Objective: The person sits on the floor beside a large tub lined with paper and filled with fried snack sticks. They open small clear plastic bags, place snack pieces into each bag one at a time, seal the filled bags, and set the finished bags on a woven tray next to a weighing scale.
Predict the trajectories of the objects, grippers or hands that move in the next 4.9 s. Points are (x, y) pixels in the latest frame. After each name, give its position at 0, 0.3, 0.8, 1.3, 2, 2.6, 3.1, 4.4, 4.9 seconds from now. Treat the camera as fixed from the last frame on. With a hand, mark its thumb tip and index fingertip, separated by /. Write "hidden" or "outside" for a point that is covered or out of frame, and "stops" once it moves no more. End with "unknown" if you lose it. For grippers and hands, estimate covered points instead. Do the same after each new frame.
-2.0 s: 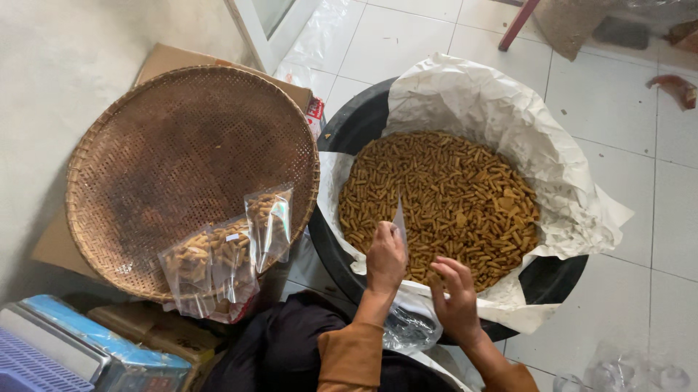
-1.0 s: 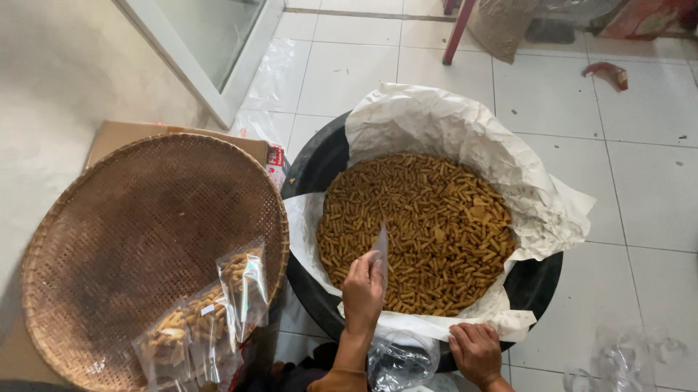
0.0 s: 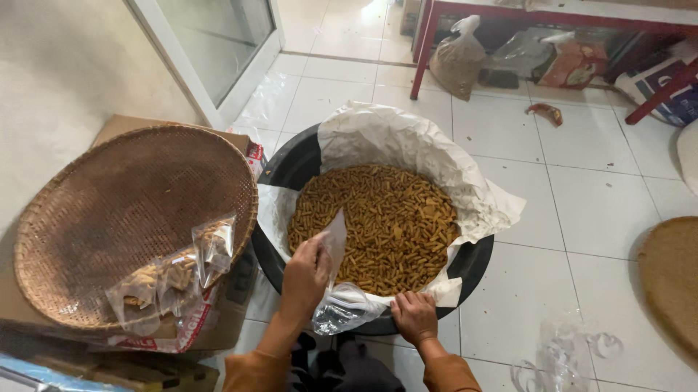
small clear plastic bag: (334, 242) (326, 246) (338, 242) (328, 247) (343, 276) (362, 289) (363, 281) (336, 277) (302, 266)
left hand: (325, 250)/(326, 232) (324, 246)/(319, 227) (338, 251)/(336, 234) (328, 250)/(325, 236) (346, 282)/(343, 264) (369, 291)/(371, 276) (383, 310)/(388, 291) (353, 297)/(357, 292) (299, 271)/(300, 255)
right hand: (393, 301)/(398, 302) (392, 303)/(398, 303) (385, 318)/(392, 301) (370, 331)/(370, 311) (381, 385)/(373, 364) (386, 301)/(384, 293) (399, 306)/(392, 288) (374, 329)/(366, 306) (348, 261)/(336, 255)

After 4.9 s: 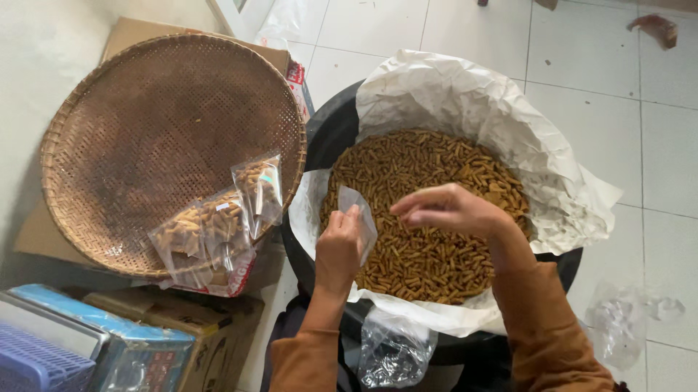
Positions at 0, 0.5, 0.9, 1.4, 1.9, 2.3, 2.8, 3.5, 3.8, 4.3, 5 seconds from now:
small clear plastic bag: (359, 218) (339, 208) (353, 195) (369, 214) (381, 230) (374, 218) (365, 207) (368, 219) (384, 223) (392, 216) (368, 204)
handful of fried snack sticks: hidden hidden hidden (401, 226) (388, 210) hidden hidden hidden hidden hidden hidden
handful of fried snack sticks: hidden hidden hidden hidden hidden hidden hidden (397, 233) (399, 209) hidden hidden
left hand: (355, 223)/(356, 205) (333, 209)/(330, 195) (348, 195)/(345, 180) (364, 203)/(361, 191) (379, 206)/(377, 200) (362, 199)/(360, 189) (353, 196)/(351, 189) (355, 205)/(359, 192) (380, 206)/(384, 195) (379, 207)/(385, 191) (357, 201)/(353, 180)
right hand: (417, 218)/(401, 208) (353, 212)/(373, 184) (341, 227)/(338, 219) (411, 237)/(408, 226) (386, 232)/(387, 214) (435, 177)/(433, 171) (357, 231)/(379, 205) (396, 235)/(394, 231) (398, 218)/(395, 209) (446, 215)/(437, 209) (413, 258)/(447, 239)

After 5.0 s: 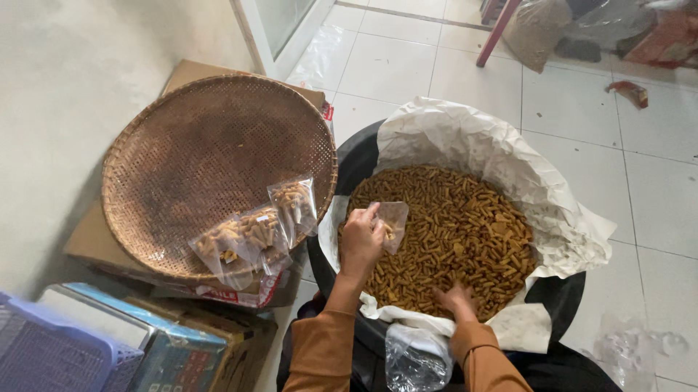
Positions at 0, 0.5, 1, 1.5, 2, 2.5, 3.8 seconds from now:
small clear plastic bag: (390, 225) (396, 226) (408, 232) (423, 232) (422, 238) (416, 225) (411, 230)
left hand: (380, 222)/(377, 203) (385, 223)/(382, 204) (398, 231)/(398, 210) (414, 229)/(413, 207) (414, 228)/(414, 208) (401, 220)/(406, 203) (400, 219)/(401, 200)
right hand: (425, 285)/(456, 269) (395, 313)/(426, 285) (403, 312)/(405, 289) (458, 232)/(458, 229) (452, 221)/(444, 209) (433, 274)/(447, 267) (419, 216)/(417, 215)

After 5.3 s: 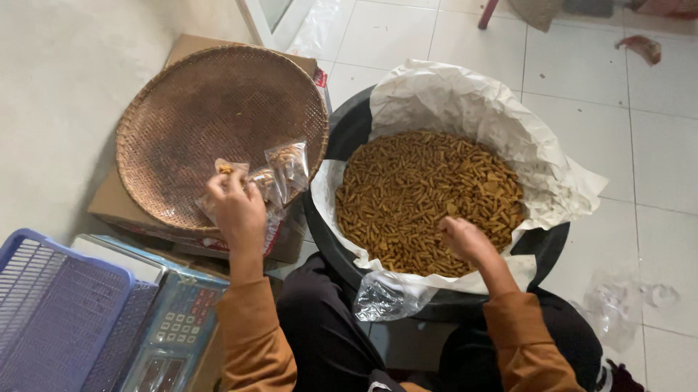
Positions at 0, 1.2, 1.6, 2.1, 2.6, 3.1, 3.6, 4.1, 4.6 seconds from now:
small clear plastic bag: hidden hidden hidden (398, 156) (431, 196) (445, 249) (450, 242) (435, 250) (432, 246)
left hand: (257, 186)/(244, 175) (409, 275)/(402, 274) (393, 276)/(393, 274) (342, 179)/(355, 174) (400, 190)/(392, 204) (451, 241)/(436, 240) (439, 228)/(434, 230) (434, 230)/(432, 226) (424, 241)/(427, 236)
right hand: (442, 233)/(442, 227) (462, 239)/(459, 224) (464, 237)/(461, 222) (466, 236)/(462, 219) (492, 223)/(493, 211) (448, 225)/(457, 220) (457, 216)/(462, 211) (440, 231)/(437, 220) (423, 289)/(420, 256)

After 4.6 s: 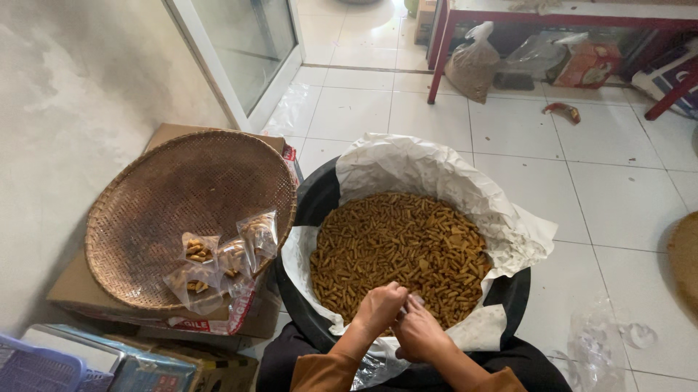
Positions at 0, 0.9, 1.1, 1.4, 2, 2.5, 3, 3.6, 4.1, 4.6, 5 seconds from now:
small clear plastic bag: (406, 306) (384, 260) (377, 255) (378, 253) (364, 247) (368, 246) (368, 247) (355, 244) stops
left hand: (397, 301)/(399, 296) (372, 259)/(378, 247) (367, 253)/(372, 242) (368, 252)/(370, 240) (355, 251)/(355, 237) (360, 249)/(360, 235) (360, 251)/(361, 236) (347, 249)/(348, 235) stops
right hand: (401, 353)/(395, 317) (445, 236)/(448, 237) (463, 267)/(481, 262) (432, 268)/(430, 252) (424, 282)/(420, 261) (417, 267)/(417, 266) (447, 281)/(440, 266) (425, 307)/(442, 293) (396, 301)/(395, 283) (362, 328)/(362, 315) (364, 318)/(360, 309)

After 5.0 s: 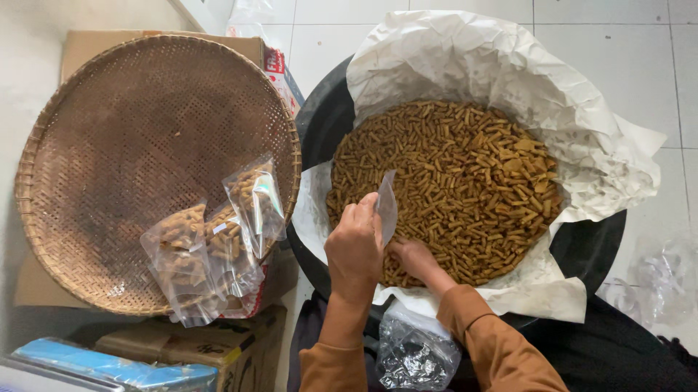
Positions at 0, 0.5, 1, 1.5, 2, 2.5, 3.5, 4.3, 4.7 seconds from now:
small clear plastic bag: (386, 207) (388, 209) (381, 209) (385, 205) (372, 206) (381, 222) (394, 225) (408, 223) (408, 225)
handful of fried snack sticks: hidden hidden hidden hidden hidden hidden (423, 227) (414, 212) (403, 227)
left hand: (377, 215)/(373, 194) (378, 215)/(375, 193) (373, 215)/(370, 195) (374, 211)/(371, 189) (362, 210)/(359, 189) (371, 219)/(368, 205) (383, 216)/(377, 216) (388, 211)/(389, 207) (390, 210)/(387, 201)
right hand: (392, 256)/(388, 246) (393, 265)/(387, 246) (464, 187)/(474, 171) (371, 240)/(385, 224) (355, 267)/(345, 251) (401, 237)/(418, 209) (428, 217)/(422, 211) (434, 222)/(431, 215) (455, 214)/(441, 217)

